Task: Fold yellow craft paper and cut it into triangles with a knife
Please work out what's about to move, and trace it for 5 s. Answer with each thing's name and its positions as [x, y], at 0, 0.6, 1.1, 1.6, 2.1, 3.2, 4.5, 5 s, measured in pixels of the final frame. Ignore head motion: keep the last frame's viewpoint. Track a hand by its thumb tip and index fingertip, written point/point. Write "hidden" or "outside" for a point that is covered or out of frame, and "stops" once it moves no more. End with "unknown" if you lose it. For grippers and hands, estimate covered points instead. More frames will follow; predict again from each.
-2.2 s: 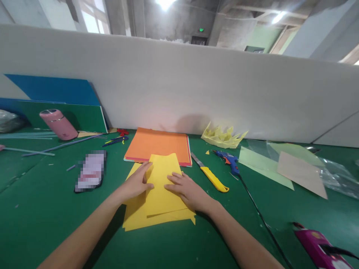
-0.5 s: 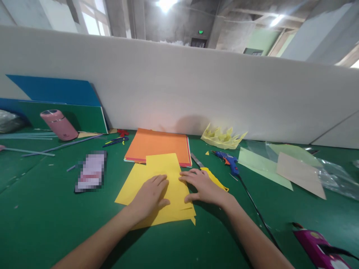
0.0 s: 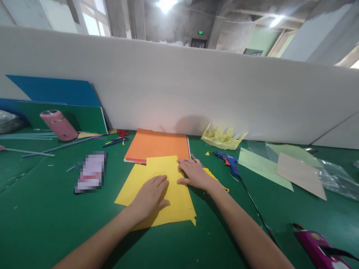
folded yellow paper sheet: [167, 187] [167, 188] [166, 186] [169, 191] [169, 192] [168, 196] [163, 194] [161, 190]
left hand: [166, 199]/[170, 185] [163, 185]/[160, 178] [149, 169]/[141, 159] [156, 167]/[156, 164] [155, 166]/[152, 173] [152, 167]/[144, 164] [146, 167]/[148, 164] [143, 167]/[146, 163]
right hand: [177, 182]/[180, 175] [177, 183]/[180, 174] [176, 168]/[181, 164] [179, 162]/[180, 164] [179, 164]/[183, 166] [177, 163]/[175, 165] [176, 166]/[175, 174] [173, 172]/[174, 180]

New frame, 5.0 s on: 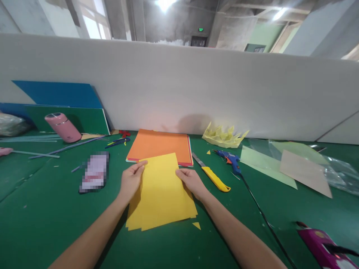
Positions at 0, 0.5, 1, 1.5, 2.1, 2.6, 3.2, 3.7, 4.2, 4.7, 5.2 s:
folded yellow paper sheet: [163, 189] [160, 185] [159, 182] [159, 181] [160, 185] [156, 186] [156, 188] [153, 189] [152, 191] [153, 197] [154, 199]
yellow-handled knife: [211, 174] [211, 174] [211, 174] [211, 174] [211, 174] [211, 174] [210, 174] [204, 190] [203, 195] [200, 204] [200, 207]
left hand: [144, 166]/[147, 163] [141, 165]/[145, 162] [138, 164]/[141, 159] [137, 163]/[140, 159] [138, 166]/[140, 162] [134, 166]/[137, 162] [141, 173]/[139, 159] [150, 240]/[165, 195] [155, 223]/[164, 196] [163, 203]/[164, 197] [175, 198]/[178, 185]
right hand: [174, 172]/[174, 179] [174, 175]/[175, 183] [173, 177]/[173, 182] [175, 180]/[179, 188] [181, 188]/[177, 189] [185, 199]/[180, 178] [216, 179]/[209, 166] [211, 195]/[200, 186] [206, 200]/[199, 191] [204, 207]/[196, 201] [201, 208]/[191, 200]

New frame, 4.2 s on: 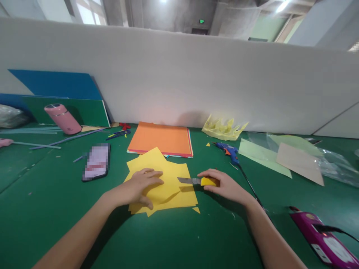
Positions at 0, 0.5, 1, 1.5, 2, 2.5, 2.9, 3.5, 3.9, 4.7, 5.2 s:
folded yellow paper sheet: [153, 179] [154, 184] [155, 187] [154, 190] [154, 190] [153, 189] [153, 189] [155, 194] [156, 194] [160, 199] [159, 199]
yellow-handled knife: [202, 182] [199, 189] [198, 193] [200, 194] [201, 193] [199, 191] [196, 189] [197, 195] [196, 193] [200, 200] [197, 198]
left hand: [156, 207]/[164, 184] [164, 189]/[164, 184] [175, 185]/[178, 174] [176, 192]/[177, 180] [176, 194]/[178, 178] [177, 193]/[174, 175] [177, 194]/[177, 176] [166, 184]/[162, 167] [167, 184]/[162, 168] [175, 191]/[164, 170] [175, 192]/[164, 170]
right hand: [205, 187]/[198, 179] [202, 193]/[195, 188] [200, 194]/[190, 188] [202, 197]/[193, 190] [203, 195]/[194, 189] [201, 193]/[193, 188] [197, 190]/[189, 185] [197, 195]/[189, 190] [197, 194]/[188, 188] [200, 201]/[191, 195] [199, 199]/[191, 193]

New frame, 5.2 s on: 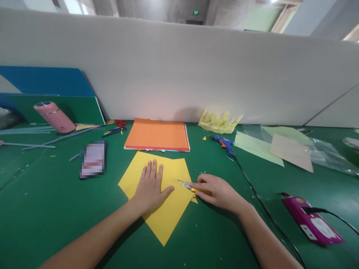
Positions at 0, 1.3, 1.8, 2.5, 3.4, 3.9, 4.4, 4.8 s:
yellow-handled knife: [194, 190] [180, 177] [173, 170] [169, 166] [197, 151] [202, 155] stops
left hand: [172, 186]/[161, 165] [173, 186]/[161, 166] [172, 186]/[157, 164] [172, 186]/[158, 163] [171, 184]/[164, 168] [167, 179]/[159, 164] [158, 183]/[152, 158] [158, 170]/[154, 164]
right hand: [196, 191]/[188, 186] [181, 179]/[176, 174] [173, 173]/[168, 168] [169, 168]/[164, 164] [197, 153]/[196, 149] [176, 173]/[173, 161] [181, 168]/[176, 159] [180, 169]/[176, 158]

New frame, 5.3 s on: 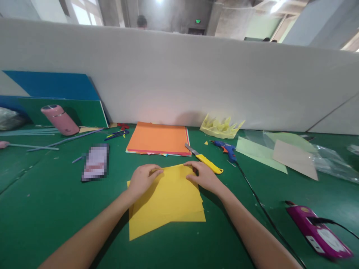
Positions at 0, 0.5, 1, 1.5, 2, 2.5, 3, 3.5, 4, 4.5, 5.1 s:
folded yellow paper sheet: [168, 192] [169, 187] [170, 183] [173, 184] [174, 191] [175, 190] [178, 196] [180, 196] [185, 197] [188, 204] [187, 205]
left hand: [162, 170]/[162, 174] [158, 164]/[159, 166] [159, 171]/[160, 166] [166, 184]/[169, 164] [167, 169]/[168, 170] [170, 174]/[166, 169] [173, 180]/[168, 172] [171, 182]/[169, 172] [174, 187]/[173, 176] [176, 193]/[175, 180] [175, 192]/[173, 179]
right hand: [188, 176]/[184, 166] [189, 164]/[189, 161] [192, 162]/[193, 161] [190, 161]/[190, 156] [170, 182]/[166, 182] [185, 165]/[179, 161] [173, 183]/[173, 183] [175, 183]/[172, 178] [179, 172]/[179, 173] [186, 161]/[181, 169] [183, 168]/[184, 169]

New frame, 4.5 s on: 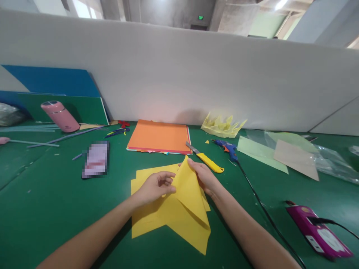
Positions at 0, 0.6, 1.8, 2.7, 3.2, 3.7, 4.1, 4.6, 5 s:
folded yellow paper sheet: [188, 203] [188, 204] [185, 194] [185, 192] [185, 192] [185, 192] [182, 197] [180, 209] [182, 212]
left hand: [177, 191]/[176, 178] [176, 191]/[173, 177] [172, 186]/[168, 176] [172, 188]/[168, 176] [171, 185]/[167, 175] [172, 186]/[167, 176] [172, 182]/[172, 180] [172, 186]/[177, 181] [173, 188]/[180, 184]
right hand: [187, 160]/[181, 168] [184, 166]/[184, 168] [180, 176]/[179, 177] [181, 174]/[181, 175] [181, 173]/[182, 175] [181, 172]/[181, 174] [174, 181]/[177, 182] [178, 166]/[182, 177] [178, 168]/[180, 173]

